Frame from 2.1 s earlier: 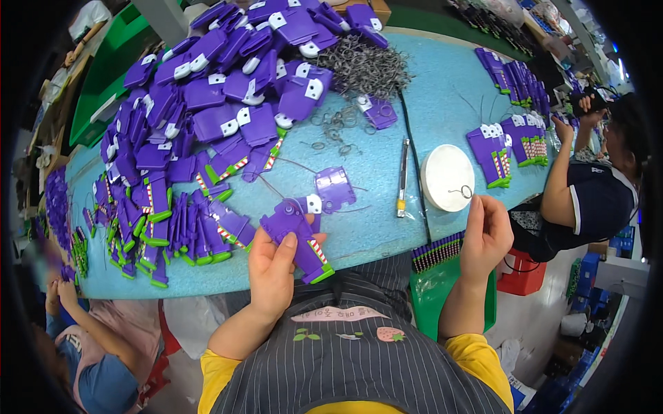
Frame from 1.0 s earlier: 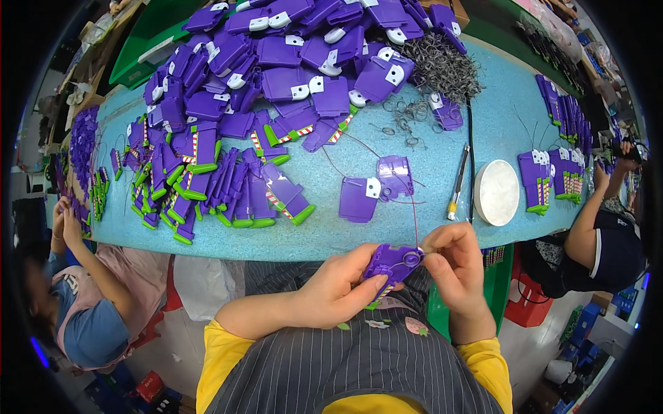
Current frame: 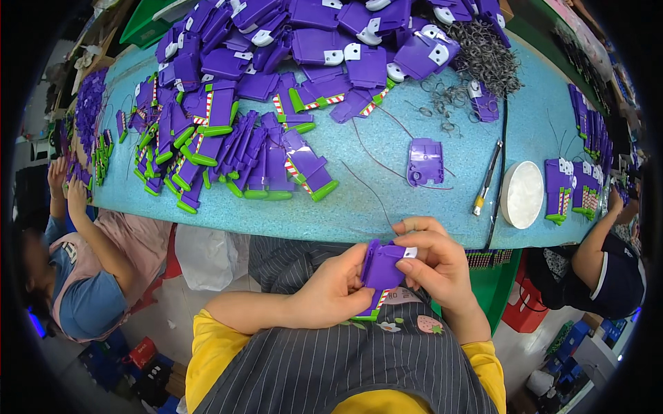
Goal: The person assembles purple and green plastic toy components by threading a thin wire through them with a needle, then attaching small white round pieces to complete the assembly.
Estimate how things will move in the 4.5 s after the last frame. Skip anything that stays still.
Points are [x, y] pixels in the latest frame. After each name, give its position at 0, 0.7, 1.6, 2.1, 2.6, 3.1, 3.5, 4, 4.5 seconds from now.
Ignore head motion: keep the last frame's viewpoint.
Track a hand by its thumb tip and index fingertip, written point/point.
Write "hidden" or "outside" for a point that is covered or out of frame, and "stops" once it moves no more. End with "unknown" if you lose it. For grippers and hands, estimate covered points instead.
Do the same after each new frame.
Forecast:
purple toy leg with green foot and wire: [371, 295] [378, 297] [390, 259] [393, 252] [502, 240] [555, 191] stops
purple cover with white tip: [387, 266] [393, 273] [378, 234] [379, 228] [508, 228] [552, 169] stops
purple cover with white tip: [366, 65] [366, 65] [366, 65] [366, 65] [366, 65] [362, 55] [368, 55] [368, 218] [253, 173]
left hand: [375, 290]/[392, 252] [382, 285]/[389, 266] [373, 242]/[380, 226] [383, 243]/[389, 226] [423, 243]/[423, 179] [367, 93]/[355, 74] [370, 82]/[349, 73] [353, 245]/[360, 204] [240, 164]/[253, 159]
right hand: [402, 265]/[399, 244] [405, 275]/[412, 254] [392, 273]/[398, 266] [393, 262]/[394, 253] [496, 249]/[514, 224] [552, 180]/[565, 177] [490, 202]/[509, 191] [368, 246]/[382, 185] [345, 228]/[348, 155]

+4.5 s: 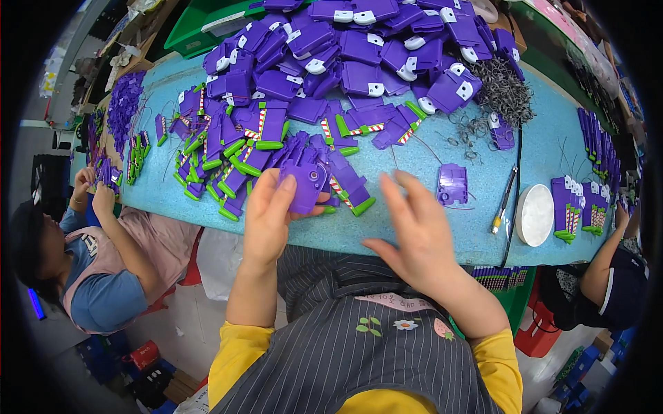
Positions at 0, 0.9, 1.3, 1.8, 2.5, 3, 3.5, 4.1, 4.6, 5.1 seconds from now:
purple cover with white tip: [301, 186] [423, 210] stops
purple toy leg with green foot and wire: [349, 183] [391, 227] [392, 251] [405, 248] [426, 274] [415, 244] [407, 248] [398, 242] [429, 235] [419, 252]
small metal spring: hidden hidden hidden hidden hidden hidden hidden [487, 171] [545, 218] [551, 228]
left hand: [288, 178]/[299, 175] [385, 214]/[394, 199] [400, 253]/[410, 236] [403, 256]/[417, 233] [409, 284]/[422, 269] [409, 252]/[414, 225] [407, 256]/[416, 227] [396, 244]/[407, 220] [433, 228]/[442, 206] [421, 255]/[433, 230]
right hand: [379, 243]/[388, 176] [456, 238]/[444, 217] [453, 223]/[451, 204] [440, 233]/[442, 232] [445, 208]/[445, 210] [421, 244]/[425, 218] [419, 245]/[419, 233] [491, 180]/[497, 179] [547, 232]/[551, 234] [556, 240]/[557, 240]

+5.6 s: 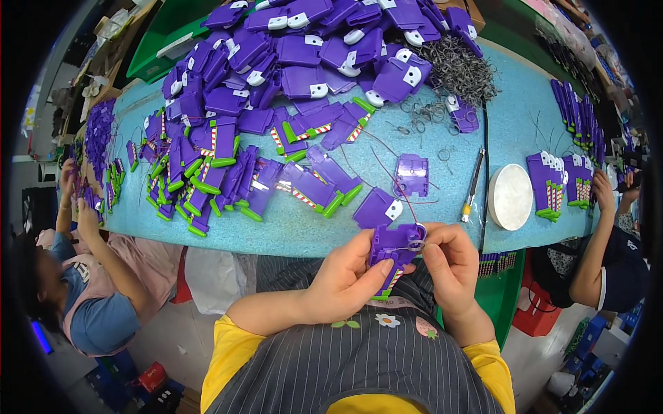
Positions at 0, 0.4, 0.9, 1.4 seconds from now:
purple cover with white tip: [377, 209] [377, 209] [385, 208] [375, 271]
purple toy leg with green foot and wire: [392, 257] [397, 293] [359, 289] [367, 305]
small metal spring: [414, 244] [395, 252] [373, 260] hidden
left hand: [390, 264]/[405, 235] [384, 299]/[400, 282] [359, 292]/[369, 262] [369, 300]/[384, 264]
right hand: [427, 250]/[425, 245] [418, 282]/[429, 272] [388, 225]/[407, 195] [389, 274]/[385, 250]

